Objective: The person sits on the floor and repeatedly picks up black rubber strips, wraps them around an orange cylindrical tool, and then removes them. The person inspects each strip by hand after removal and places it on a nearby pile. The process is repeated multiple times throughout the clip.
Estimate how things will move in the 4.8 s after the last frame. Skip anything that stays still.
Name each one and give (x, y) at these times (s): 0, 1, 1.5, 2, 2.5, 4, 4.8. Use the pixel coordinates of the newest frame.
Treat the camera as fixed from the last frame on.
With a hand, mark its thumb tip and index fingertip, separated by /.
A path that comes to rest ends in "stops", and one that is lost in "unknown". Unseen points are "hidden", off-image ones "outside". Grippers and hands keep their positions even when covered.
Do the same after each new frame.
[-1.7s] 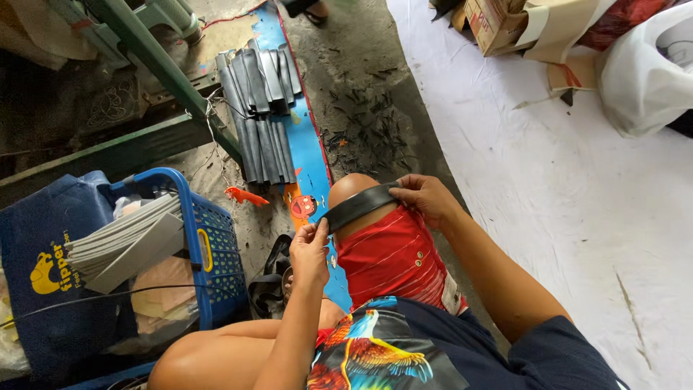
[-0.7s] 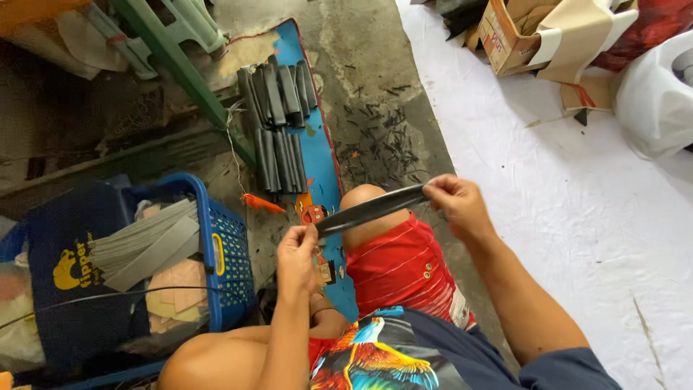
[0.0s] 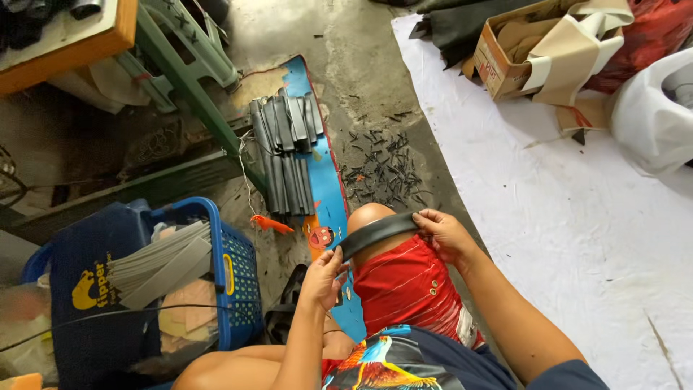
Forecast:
black rubber strip: (378, 231) (373, 227) (377, 226) (321, 219) (250, 225) (186, 225) (188, 220)
left hand: (341, 247)/(340, 254) (318, 243)/(324, 253) (329, 247)/(330, 254) (280, 218)/(288, 214) (222, 205)/(233, 212) (153, 202)/(155, 199) (187, 210)/(187, 205)
right hand: (412, 216)/(412, 219) (424, 209)/(424, 213) (425, 216)/(425, 218) (378, 209)/(377, 210) (258, 228)/(257, 230) (233, 238)/(228, 241) (222, 229)/(209, 205)

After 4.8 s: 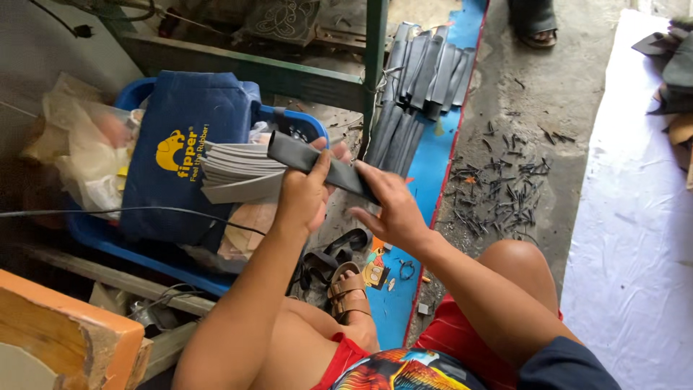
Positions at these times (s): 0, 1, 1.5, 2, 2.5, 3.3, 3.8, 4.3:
black rubber strip: (327, 169) (438, 49) (402, 65) (402, 65) (402, 65) hidden hidden hidden
black rubber strip: hidden hidden hidden (381, 140) (379, 134) (389, 169) (381, 192) (381, 210)
orange plastic sleeve tool on a string: (365, 186) (365, 186) (365, 186) (365, 186) (365, 186) (365, 186) (358, 183) (360, 211)
left hand: (328, 154)/(325, 142) (264, 130)/(268, 125) (280, 143)/(274, 130) (285, 140)/(277, 127) (306, 149)/(299, 142) (358, 152)/(365, 156) (367, 194)/(368, 184) (358, 195)/(359, 180)
right hand: (356, 199)/(357, 166) (440, 104)/(443, 96) (407, 124)/(414, 129) (376, 165)/(384, 168) (372, 142)/(376, 149) (380, 176)/(375, 175) (367, 204)/(367, 186) (363, 212)/(365, 211)

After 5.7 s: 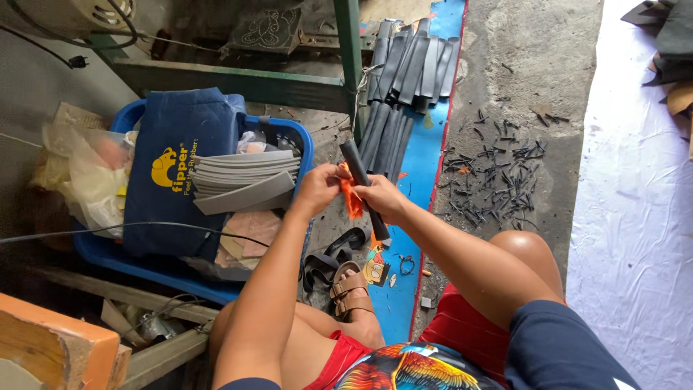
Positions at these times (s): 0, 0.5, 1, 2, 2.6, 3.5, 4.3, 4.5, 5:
black rubber strip: (365, 191) (381, 216) (361, 232) (353, 182) (357, 127) (357, 140) (362, 131) stops
orange plastic sleeve tool on a string: (350, 193) (340, 158) (349, 156) (342, 139) (349, 179) (373, 187) (374, 217) (379, 201) (361, 192)
grey foam strip: (246, 196) (246, 196) (246, 196) (246, 196) (246, 196) (246, 196) (263, 216) (354, 173) (393, 175)
left hand: (344, 188)/(352, 176) (351, 171)/(347, 165) (358, 170)/(354, 164) (364, 155)/(359, 169) (365, 93)/(358, 113) (363, 184)/(363, 189) (375, 193)/(371, 183) (377, 196)/(377, 177) (367, 193)/(364, 174)
right hand: (353, 192)/(354, 194) (373, 184)/(365, 199) (352, 213)/(352, 218) (367, 127)/(362, 140) (346, 139)/(343, 148) (349, 129)/(355, 134) (298, 195)/(291, 177) (399, 153)/(395, 118) (397, 178)/(395, 176)

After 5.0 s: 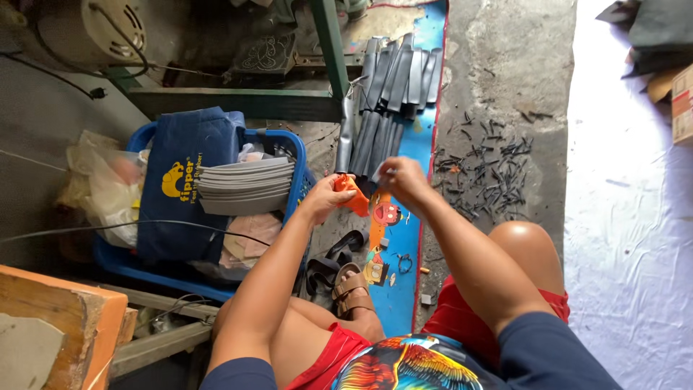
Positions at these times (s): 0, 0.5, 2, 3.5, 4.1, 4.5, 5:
orange plastic sleeve tool on a string: (352, 195) (358, 210) (362, 196) (357, 192) (358, 201) (358, 219) (337, 220)
grey foam strip: (377, 175) (381, 228) (371, 214) (363, 210) (363, 220) (364, 248) (341, 260)
left hand: (357, 195)/(353, 178) (354, 200)/(354, 186) (356, 192)/(355, 190) (360, 176)/(348, 170) (351, 177)/(346, 175) (351, 182)/(341, 185) (350, 195)/(348, 203)
right hand: (382, 178)/(379, 177) (348, 197)/(350, 200) (362, 180)/(360, 183) (362, 210)/(381, 190) (355, 192)/(359, 194) (350, 205)/(353, 210) (349, 227)/(357, 232)

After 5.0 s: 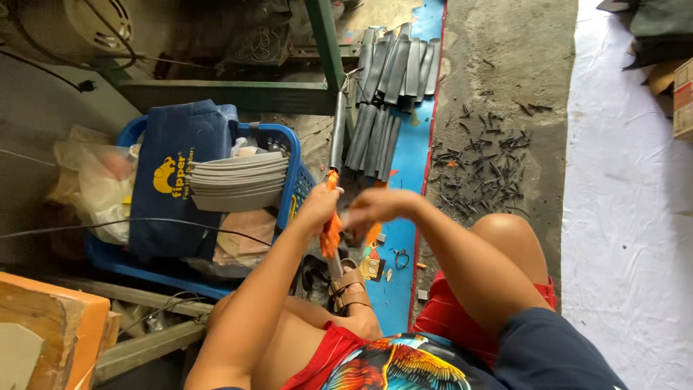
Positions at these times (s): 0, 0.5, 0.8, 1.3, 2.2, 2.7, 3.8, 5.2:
black rubber strip: (338, 130) (336, 125) (339, 141) (333, 163) (333, 154) (331, 170) (310, 223) (301, 240)
orange plastic sleeve tool on a string: (330, 217) (326, 205) (330, 197) (323, 221) (328, 212) (326, 220) hidden (308, 185)
grey foam strip: (335, 258) (318, 260) (318, 266) (318, 258) (322, 264) (319, 268) hidden hidden
left hand: (343, 192)/(341, 200) (331, 211)/(340, 207) (332, 215)/(322, 201) (332, 219)/(332, 201) (338, 229)/(338, 203) (333, 236)/(337, 234) (325, 275)/(327, 274) (316, 282)/(314, 275)
right hand: (341, 225)/(349, 230) (334, 168)/(335, 165) (337, 189)/(342, 185) (337, 209)/(340, 196) (337, 198)/(342, 192) (335, 208)/(342, 209) (331, 265)/(336, 266) (322, 282)/(325, 290)

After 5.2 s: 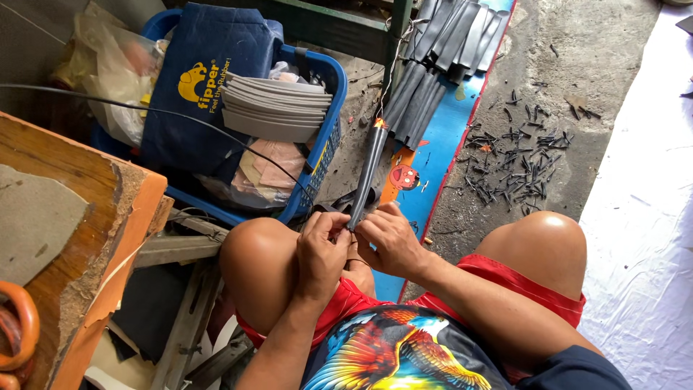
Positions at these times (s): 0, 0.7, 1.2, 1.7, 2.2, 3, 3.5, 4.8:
black rubber strip: (367, 177) (368, 176) (368, 175) (368, 175) (369, 175) (368, 176) (366, 177) (380, 199)
left hand: (347, 229)/(348, 221) (362, 226)/(355, 215) (355, 225)/(348, 213) (354, 224)/(347, 213) (365, 229)/(351, 209) (354, 223)/(348, 211) (344, 218)/(349, 207) (383, 189)/(405, 171)
right hand: (360, 229)/(362, 238) (367, 210)/(363, 215) (363, 212)/(359, 214) (362, 212)/(357, 213) (364, 211)/(361, 214) (359, 212)/(358, 214) (359, 213)/(361, 217) (417, 171)/(421, 164)

